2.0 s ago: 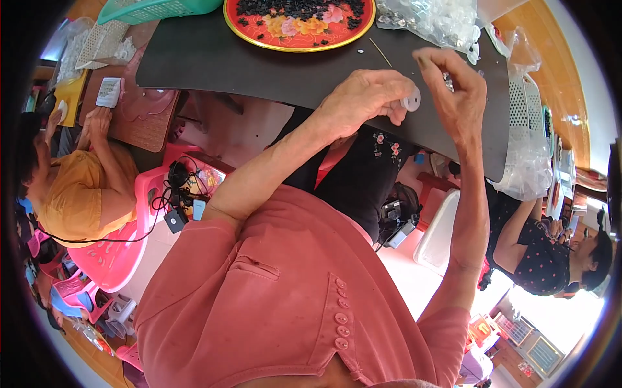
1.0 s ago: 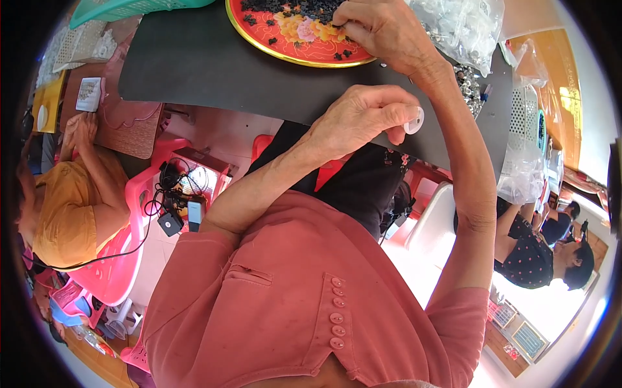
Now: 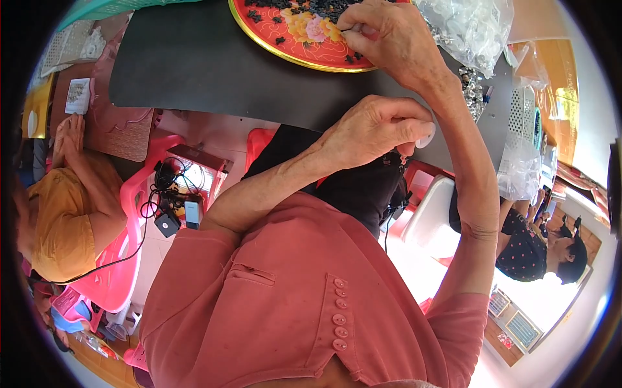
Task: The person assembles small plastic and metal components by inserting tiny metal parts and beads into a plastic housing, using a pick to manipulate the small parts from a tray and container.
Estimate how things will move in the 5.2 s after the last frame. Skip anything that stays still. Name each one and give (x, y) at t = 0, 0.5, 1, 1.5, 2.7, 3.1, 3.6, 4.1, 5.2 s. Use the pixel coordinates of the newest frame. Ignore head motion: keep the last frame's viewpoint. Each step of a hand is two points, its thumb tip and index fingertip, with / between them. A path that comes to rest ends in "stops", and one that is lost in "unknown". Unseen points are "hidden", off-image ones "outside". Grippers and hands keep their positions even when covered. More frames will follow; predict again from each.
white round plastic housing: (426, 136) (426, 140) (425, 136) (417, 108) (432, 123) (430, 124) (434, 129) (437, 132) (433, 119)
tiny black plastic switch piece: (344, 30) (341, 35) (341, 43) (422, 39) (437, 117) (434, 116) (444, 128) hidden (436, 119)
left hand: (428, 127)/(424, 138) (429, 133)/(427, 141) (426, 127)/(424, 138) (412, 92)/(422, 94) (429, 103)/(438, 115) stops
right hand: (354, 32)/(356, 31) (355, 38)/(347, 30) (352, 42)/(345, 34) (425, 59)/(421, 58) (442, 123)/(439, 113) (440, 122)/(438, 114) (448, 127)/(454, 121) (450, 140)/(458, 134) (447, 144)/(465, 126)

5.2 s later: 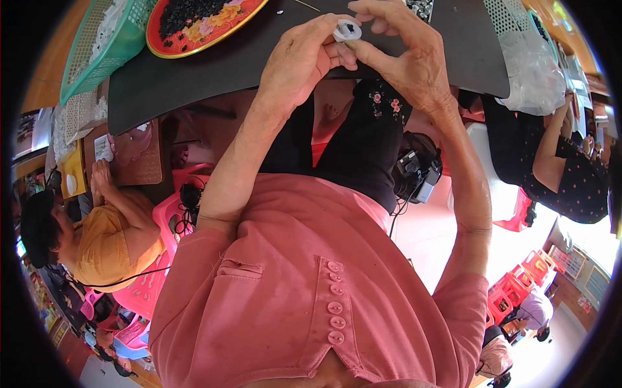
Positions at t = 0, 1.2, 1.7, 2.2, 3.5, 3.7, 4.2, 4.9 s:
white round plastic housing: (347, 30) (361, 46) (360, 39) (355, 39) outside hidden hidden hidden
tiny black plastic switch piece: (350, 28) (364, 44) (362, 37) hidden hidden hidden hidden hidden
left hand: (328, 16)/(358, 26) (346, 27)/(365, 40) (344, 24)/(366, 33) (343, 22)/(365, 31) outside unknown
right hand: (357, 37)/(360, 8) (366, 57)/(365, 32) (365, 51)/(366, 28) (374, 54)/(361, 31) (367, 31)/(357, 11) (350, 36)/(340, 20) (349, 40)/(340, 29) outside

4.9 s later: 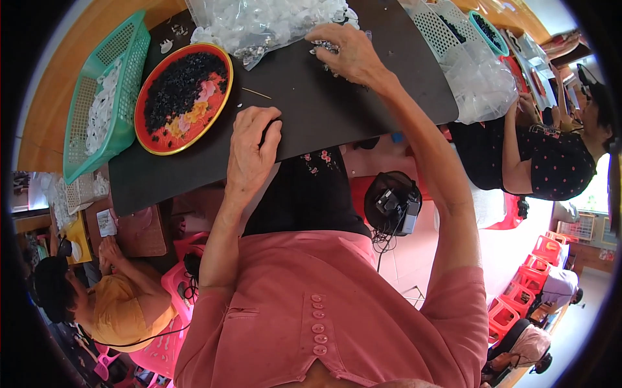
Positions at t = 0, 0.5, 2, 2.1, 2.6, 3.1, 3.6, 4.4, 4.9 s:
white round plastic housing: hidden hidden (295, 93) (294, 95) (296, 97) (288, 104) (288, 104) (277, 100) (278, 100)
left hand: (277, 126)/(277, 114) (277, 127)/(276, 115) (284, 95)/(284, 78) (282, 94)/(284, 81) (280, 93)/(294, 89) (272, 101)/(287, 95) (272, 100)/(288, 95) (256, 96)/(277, 92) (258, 95)/(278, 91)
right hand: (319, 48)/(312, 38) (350, 22)/(359, 24) (305, 90)/(298, 81) (303, 91)/(296, 83) (305, 91)/(301, 86) (303, 95)/(301, 94) (319, 48)/(314, 44) (321, 70)/(313, 61) (311, 85)/(308, 78)

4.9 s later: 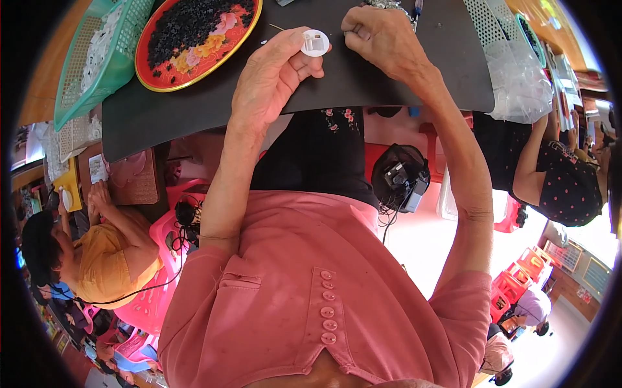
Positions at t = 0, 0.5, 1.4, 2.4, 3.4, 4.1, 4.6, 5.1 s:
small metal contact piece: (345, 33) (329, 32) (313, 40) (314, 35) (312, 41) stops
left hand: (292, 33)/(315, 33) (292, 32)/(316, 35) (287, 32)/(309, 35) (291, 34)/(308, 29) (293, 33)/(313, 35) (285, 26)/(302, 26) (293, 32)/(315, 35) (298, 31)/(321, 36)
right hand: (352, 35)/(350, 27) (338, 33)/(335, 27) (322, 48)/(321, 41) (318, 48)/(325, 40) (325, 56)/(326, 50) (315, 43)/(315, 38) (332, 50)/(322, 33) (330, 45)/(328, 34)

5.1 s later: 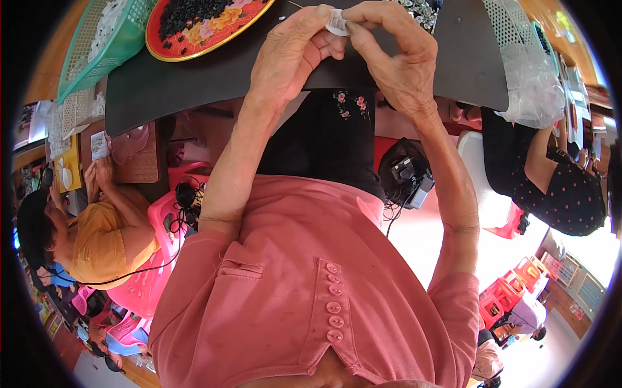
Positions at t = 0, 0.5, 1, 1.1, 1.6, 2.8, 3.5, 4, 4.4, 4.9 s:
white round plastic housing: (337, 22) (333, 24) (336, 25) (337, 27) (341, 30) (342, 31) (342, 31) (339, 33) (346, 39) (349, 30)
small metal contact piece: (336, 20) hidden hidden hidden hidden (341, 31) hidden hidden hidden (347, 30)
left hand: (319, 9)/(341, 17) (304, 7)/(330, 13) (304, 11)/(331, 12) (307, 10)/(333, 12) (310, 12)/(337, 14) (323, 15)/(346, 23) (317, 15)/(336, 19) (320, 17)/(340, 23) (325, 19)/(343, 22) (323, 11)/(343, 18)
right hand: (352, 24)/(351, 12) (340, 33)/(339, 10) (340, 35)/(331, 3) (337, 29)/(330, 2) (344, 39)/(334, 8) (368, 37)/(363, 21) (349, 43)/(343, 16) (354, 39)/(355, 22) (349, 36)/(351, 25) (346, 45)/(350, 15)

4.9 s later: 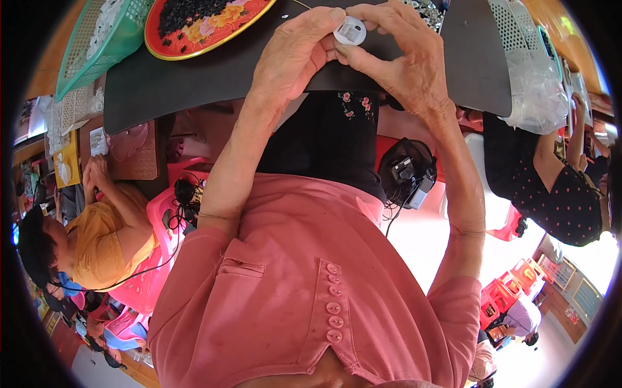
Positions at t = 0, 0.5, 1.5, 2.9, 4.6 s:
white round plastic housing: (350, 31) (352, 25) (362, 52) stops
left hand: (323, 11)/(344, 17) (330, 16)/(352, 18) (357, 45)/(366, 55) (357, 47)/(366, 54) (360, 49)/(366, 57)
right hand: (347, 47)/(352, 16) (344, 35)/(354, 15) (252, 8)/(251, 8) (251, 11)/(247, 10) (243, 15)/(253, 10)

